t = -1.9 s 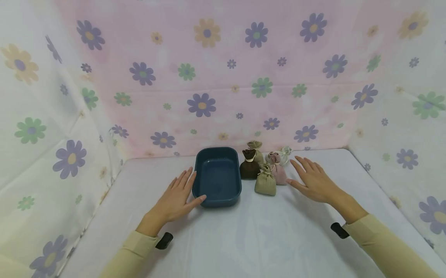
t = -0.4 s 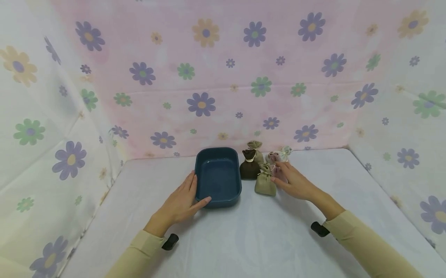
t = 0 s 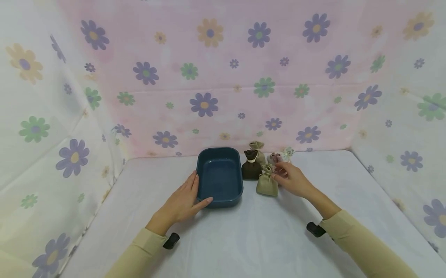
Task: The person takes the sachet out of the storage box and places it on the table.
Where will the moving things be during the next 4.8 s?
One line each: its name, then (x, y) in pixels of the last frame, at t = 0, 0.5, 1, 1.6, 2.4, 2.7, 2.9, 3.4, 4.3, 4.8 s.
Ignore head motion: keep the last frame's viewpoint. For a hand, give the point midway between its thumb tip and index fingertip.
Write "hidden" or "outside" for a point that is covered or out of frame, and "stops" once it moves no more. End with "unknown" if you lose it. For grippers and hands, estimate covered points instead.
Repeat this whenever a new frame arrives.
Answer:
olive green drawstring sachet: (267, 184) (267, 184) (267, 184) (266, 183) (261, 171) (256, 169) (252, 166) (242, 160) (227, 157) (222, 157)
right hand: (268, 171) (265, 174) (264, 175) (265, 176) (262, 165) (256, 162) (251, 159) (241, 153) (224, 148) (219, 150)

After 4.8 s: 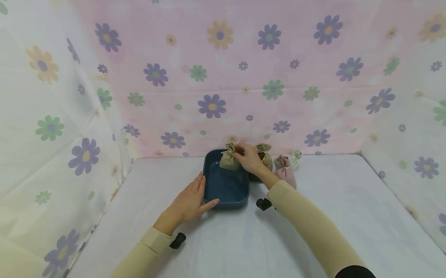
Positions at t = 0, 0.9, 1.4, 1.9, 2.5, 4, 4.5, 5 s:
olive green drawstring sachet: (229, 159) (222, 162) stops
right hand: (226, 151) (219, 155) (216, 156) (217, 156) (227, 161) (258, 178) (271, 180) (282, 174)

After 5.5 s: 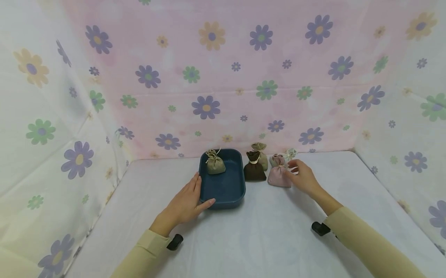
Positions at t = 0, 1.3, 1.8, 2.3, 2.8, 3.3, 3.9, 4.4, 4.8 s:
pink drawstring sachet: (279, 175) (279, 174) (279, 174) (279, 175) (280, 177) (276, 176) (268, 172) (259, 168) (253, 166)
right hand: (281, 167) (277, 165) (277, 166) (278, 167) (279, 169) (275, 168) (267, 164) (258, 160) (251, 157)

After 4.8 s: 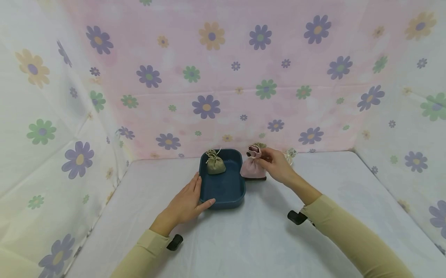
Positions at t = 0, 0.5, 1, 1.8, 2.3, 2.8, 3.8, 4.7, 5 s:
pink drawstring sachet: (252, 166) (243, 161) (233, 160) (227, 165) (227, 168) stops
right hand: (251, 157) (240, 152) (231, 151) (223, 155) (223, 158) (224, 159) (234, 164) (254, 167) (257, 164)

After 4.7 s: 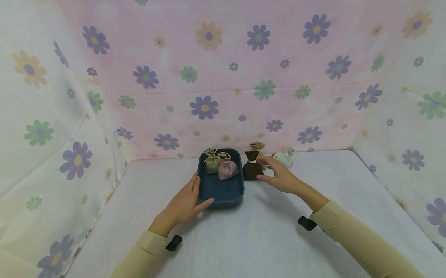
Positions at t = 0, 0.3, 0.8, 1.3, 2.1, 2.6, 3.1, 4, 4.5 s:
dark brown drawstring sachet: (252, 169) (252, 169) (252, 169) (252, 169) (254, 174) (257, 178) (259, 180) (262, 180) (260, 188)
right hand: (253, 167) (256, 165) (258, 160) (255, 161) (250, 162) (250, 166) (253, 168) (256, 165) (255, 164)

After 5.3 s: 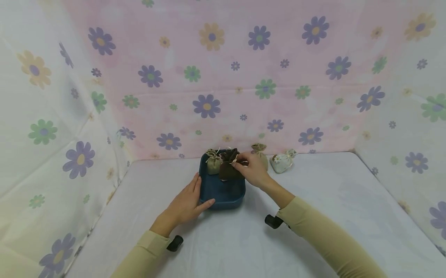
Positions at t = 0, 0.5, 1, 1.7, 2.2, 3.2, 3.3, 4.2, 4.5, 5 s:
dark brown drawstring sachet: (229, 168) (218, 171) (214, 174) (215, 176) stops
right hand: (229, 163) (217, 166) (212, 168) (214, 169) (219, 168) (236, 175) (240, 175) (274, 169) (284, 165) (292, 158)

